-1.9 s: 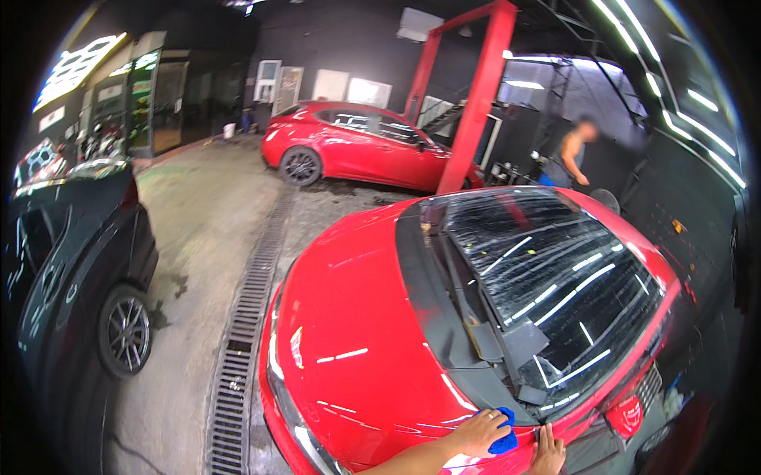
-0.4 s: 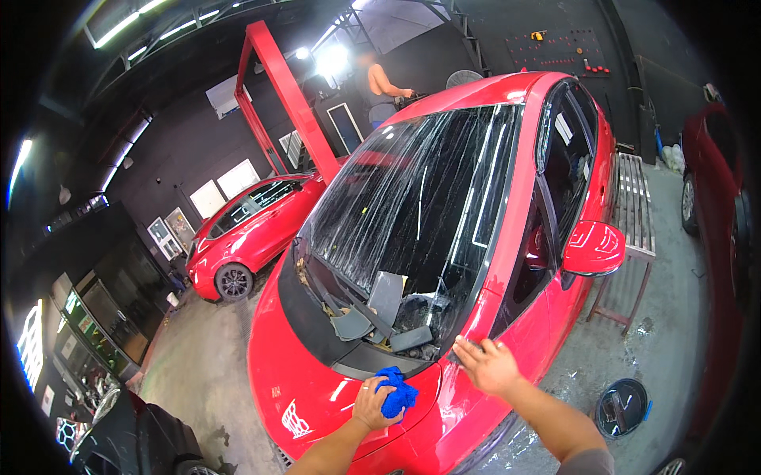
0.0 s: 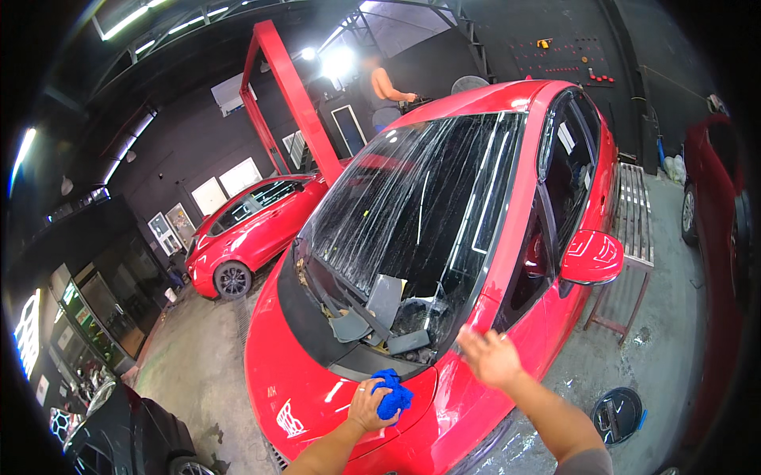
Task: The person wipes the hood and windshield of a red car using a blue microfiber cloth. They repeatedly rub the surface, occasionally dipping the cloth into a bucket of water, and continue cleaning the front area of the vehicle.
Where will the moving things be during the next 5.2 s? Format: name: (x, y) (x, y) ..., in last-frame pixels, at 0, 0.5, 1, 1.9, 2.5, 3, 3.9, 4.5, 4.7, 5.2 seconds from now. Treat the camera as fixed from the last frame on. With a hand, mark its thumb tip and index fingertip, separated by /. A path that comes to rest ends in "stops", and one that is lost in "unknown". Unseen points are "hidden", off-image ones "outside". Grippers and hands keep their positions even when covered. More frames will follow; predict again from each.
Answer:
blue microfiber cloth: (394, 395) (393, 394) (397, 393) (399, 394) (398, 396) (398, 394) (401, 394) (497, 321) (498, 302) (414, 393)
small black rubbing pad: (461, 342) (475, 319) (480, 319) (476, 327) (488, 311) (463, 347) (498, 331) outside outside (523, 431)
left hand: (398, 409)/(390, 390) (398, 408)/(391, 389) (402, 409)/(394, 389) (404, 410)/(396, 389) (403, 413)/(396, 390) (401, 412)/(392, 390) (406, 410)/(400, 387) (484, 335)/(489, 318) (487, 314)/(493, 295) (416, 401)/(418, 389)
right hand: (466, 359)/(462, 337) (473, 339)/(475, 315) (482, 338)/(480, 315) (479, 345)/(477, 321) (482, 332)/(485, 308) (466, 362)/(464, 340) (495, 341)/(503, 319) outside outside (519, 437)/(522, 427)

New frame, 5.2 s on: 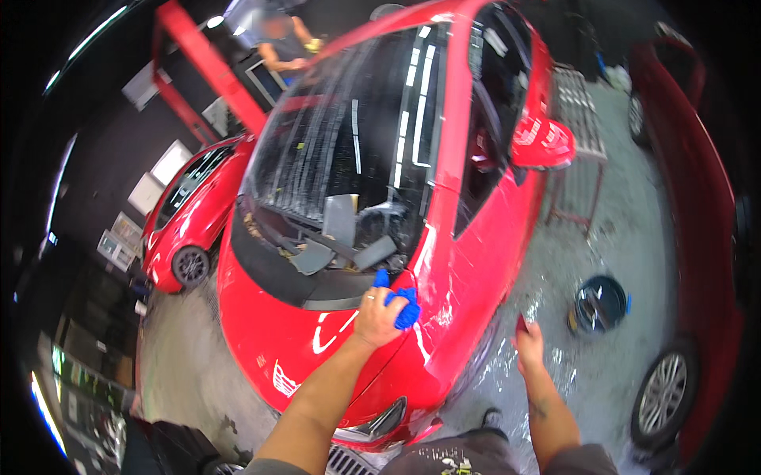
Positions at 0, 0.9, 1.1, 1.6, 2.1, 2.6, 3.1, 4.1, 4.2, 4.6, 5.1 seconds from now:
small black rubbing pad: (521, 327) (439, 315) (456, 259) hidden hidden hidden (435, 264) (420, 362) (429, 336) (435, 321) (433, 338)
right hand: (519, 333)/(519, 323) (428, 324)/(441, 300) (444, 269)/(458, 246) (425, 338)/(436, 310) (430, 352)/(440, 328) (423, 335)/(431, 306) (420, 295)/(429, 263) (402, 376)/(419, 352) (416, 346)/(436, 324) (423, 328)/(444, 307) (417, 349)/(431, 325)

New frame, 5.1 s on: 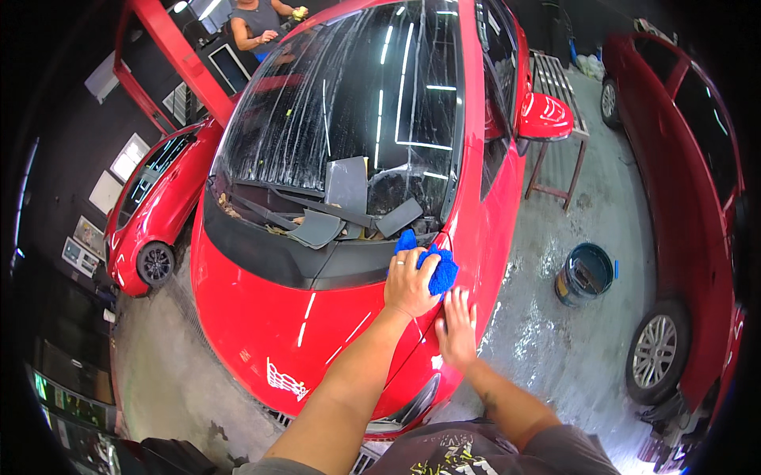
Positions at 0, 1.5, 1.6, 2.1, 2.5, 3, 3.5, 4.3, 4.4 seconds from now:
blue microfiber cloth: (438, 268) (464, 236) (462, 236) (456, 238) (464, 237) (459, 242) (440, 255) (431, 264) (437, 255)
small black rubbing pad: (452, 306) hidden hidden hidden hidden hidden hidden (510, 310) (500, 266)
left hand: (441, 281)/(437, 255) (463, 247)/(458, 226) (463, 248)/(458, 226) (457, 250)/(452, 227) (464, 248)/(457, 225) (460, 257)/(452, 231) (452, 273)/(445, 247) (437, 275)/(433, 259) (439, 264)/(434, 246)
right hand: (437, 320)/(448, 293) (583, 296)/(588, 301) (581, 296)/(587, 301) (575, 297)/(581, 302) (580, 301)/(586, 306) (580, 308)/(585, 313) (566, 351)/(567, 341) (509, 312)/(517, 293) (495, 269)/(504, 248)

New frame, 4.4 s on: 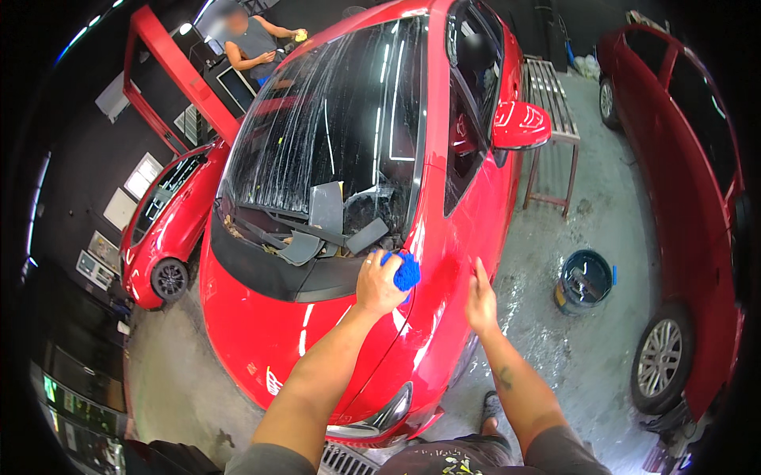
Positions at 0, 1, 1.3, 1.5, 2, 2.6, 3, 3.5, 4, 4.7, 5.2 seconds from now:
blue microfiber cloth: (403, 271) (390, 277) (396, 276) (397, 275) (398, 275) (394, 276) (393, 277) (391, 276) (392, 275) (420, 197) (422, 196)
small black rubbing pad: (473, 279) (415, 252) (425, 278) (427, 284) (432, 286) (431, 248) (436, 251) (429, 306) (466, 271) (433, 268) (432, 298)
left hand: (406, 279)/(398, 263) (397, 288)/(386, 267) (403, 286)/(391, 265) (404, 284)/(393, 263) (404, 284)/(393, 262) (400, 286)/(390, 264) (400, 287)/(390, 263) (397, 286)/(387, 262) (402, 282)/(393, 262) (426, 203)/(416, 182) (428, 202)/(418, 181)
right hand: (468, 282)/(478, 261) (406, 273)/(410, 244) (419, 297)/(422, 268) (419, 304)/(424, 274) (424, 311)/(426, 283) (416, 261)/(434, 235) (421, 263)/(441, 238) (415, 317)/(429, 290) (461, 284)/(468, 264) (416, 284)/(433, 258) (411, 319)/(429, 288)

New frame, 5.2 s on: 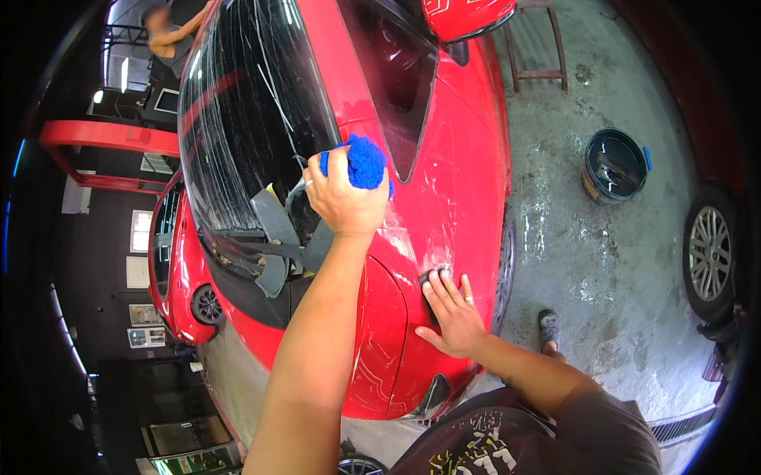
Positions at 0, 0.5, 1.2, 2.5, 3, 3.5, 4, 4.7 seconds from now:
small black rubbing pad: (433, 283) (422, 260) (425, 202) (414, 225) (423, 197) (435, 149) (452, 100) (438, 273)
left hand: (376, 166)/(346, 148) (373, 166)/(346, 148) (371, 173)/(343, 153) (370, 174)/(342, 154) (372, 178)/(346, 155) (377, 172)/(350, 149) (387, 167)/(362, 141) (376, 170)/(346, 148)
right hand: (415, 319)/(426, 271) (408, 292)/(422, 243) (398, 216)/(431, 176) (389, 264)/(413, 214) (399, 214)/(428, 170) (413, 149)/(442, 124) (433, 96)/(458, 84) (416, 305)/(437, 255)

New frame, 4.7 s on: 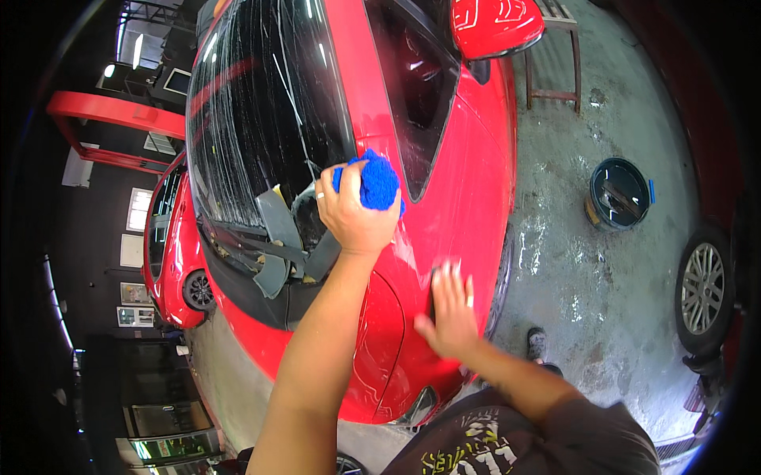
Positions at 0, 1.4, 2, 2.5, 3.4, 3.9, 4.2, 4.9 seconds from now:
blue microfiber cloth: (377, 182) (377, 313) (378, 312) (382, 308) (378, 311) (375, 314) (377, 313) (368, 315)
small black rubbing pad: (438, 290) (429, 319) (426, 333) (427, 298) (435, 287) (392, 236) (396, 233) (434, 314)
left hand: (388, 185)/(362, 162) (381, 312)/(371, 301) (385, 311)/(371, 300) (389, 309)/(374, 296) (387, 315)/(370, 296) (384, 315)/(369, 298) (385, 315)/(369, 296) (377, 316)/(361, 300)
right hand: (413, 320)/(439, 272) (403, 344)/(432, 305) (397, 360)/(422, 322) (394, 335)/(420, 292) (419, 341)/(425, 290) (380, 302)/(386, 248) (375, 262)/(396, 206) (414, 346)/(430, 302)

